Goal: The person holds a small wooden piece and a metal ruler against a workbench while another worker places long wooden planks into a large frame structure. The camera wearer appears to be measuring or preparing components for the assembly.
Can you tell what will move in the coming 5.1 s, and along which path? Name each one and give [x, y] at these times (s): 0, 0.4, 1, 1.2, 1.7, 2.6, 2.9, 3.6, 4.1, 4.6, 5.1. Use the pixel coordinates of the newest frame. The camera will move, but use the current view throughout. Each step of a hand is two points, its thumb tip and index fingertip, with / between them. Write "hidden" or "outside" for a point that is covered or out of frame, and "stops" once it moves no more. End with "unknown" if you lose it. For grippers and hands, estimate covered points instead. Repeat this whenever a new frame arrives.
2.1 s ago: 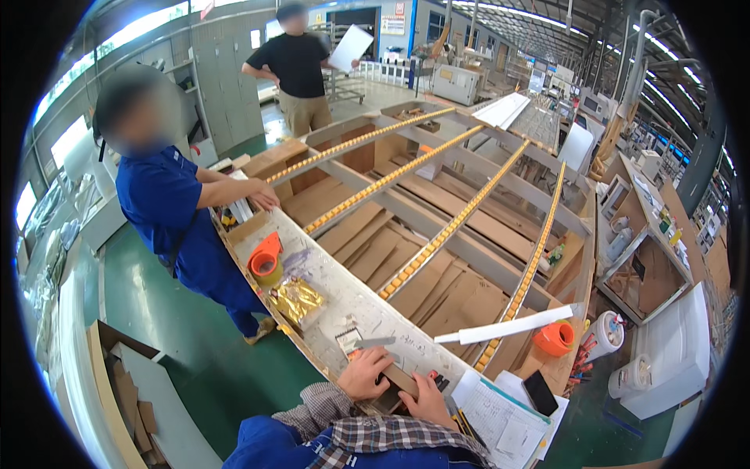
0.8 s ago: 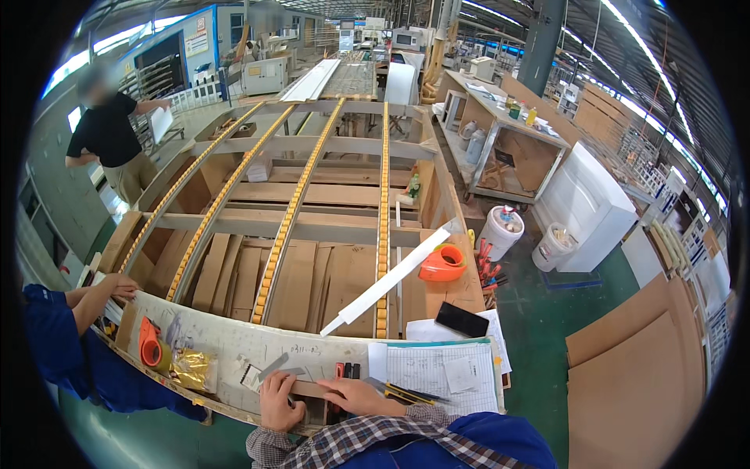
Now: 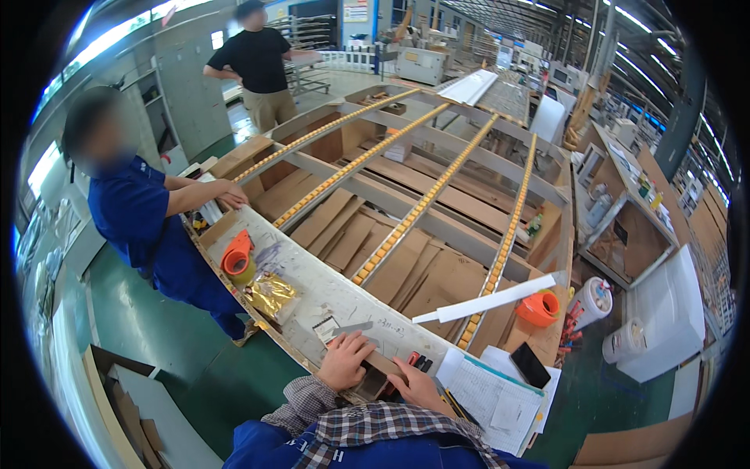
left hand: [360, 368]/[374, 345] [354, 368]/[352, 349] [355, 364]/[348, 364] [355, 365]/[349, 367] [357, 370]/[349, 371] [357, 359]/[365, 345] [360, 358]/[370, 346] stops

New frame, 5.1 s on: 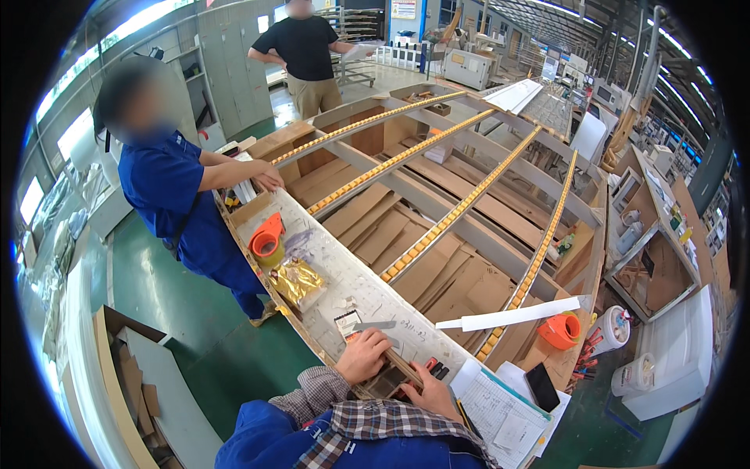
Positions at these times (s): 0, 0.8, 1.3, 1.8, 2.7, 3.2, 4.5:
left hand: [381, 358]/[391, 344] [381, 359]/[390, 346] [385, 362]/[395, 346] [354, 240]/[349, 220] [383, 346]/[380, 326] [372, 336]/[376, 324] [373, 367]/[385, 333]
right hand: [401, 387]/[413, 361] [420, 397]/[416, 379] [412, 395]/[415, 381] [417, 388]/[421, 379] [413, 387]/[423, 373] [412, 389]/[425, 362] [422, 386]/[428, 367]

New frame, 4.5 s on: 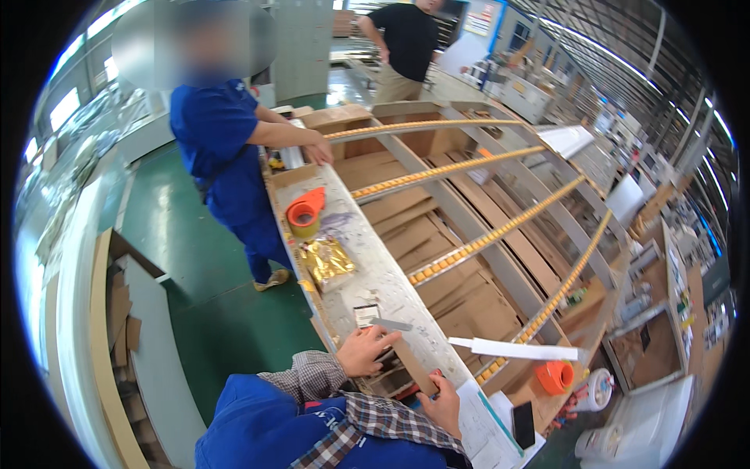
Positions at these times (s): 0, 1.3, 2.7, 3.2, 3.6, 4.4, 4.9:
left hand: [377, 363]/[399, 333] [388, 361]/[409, 351] stops
right hand: [417, 394]/[430, 377] [410, 396]/[424, 380] [405, 392]/[420, 375] stops

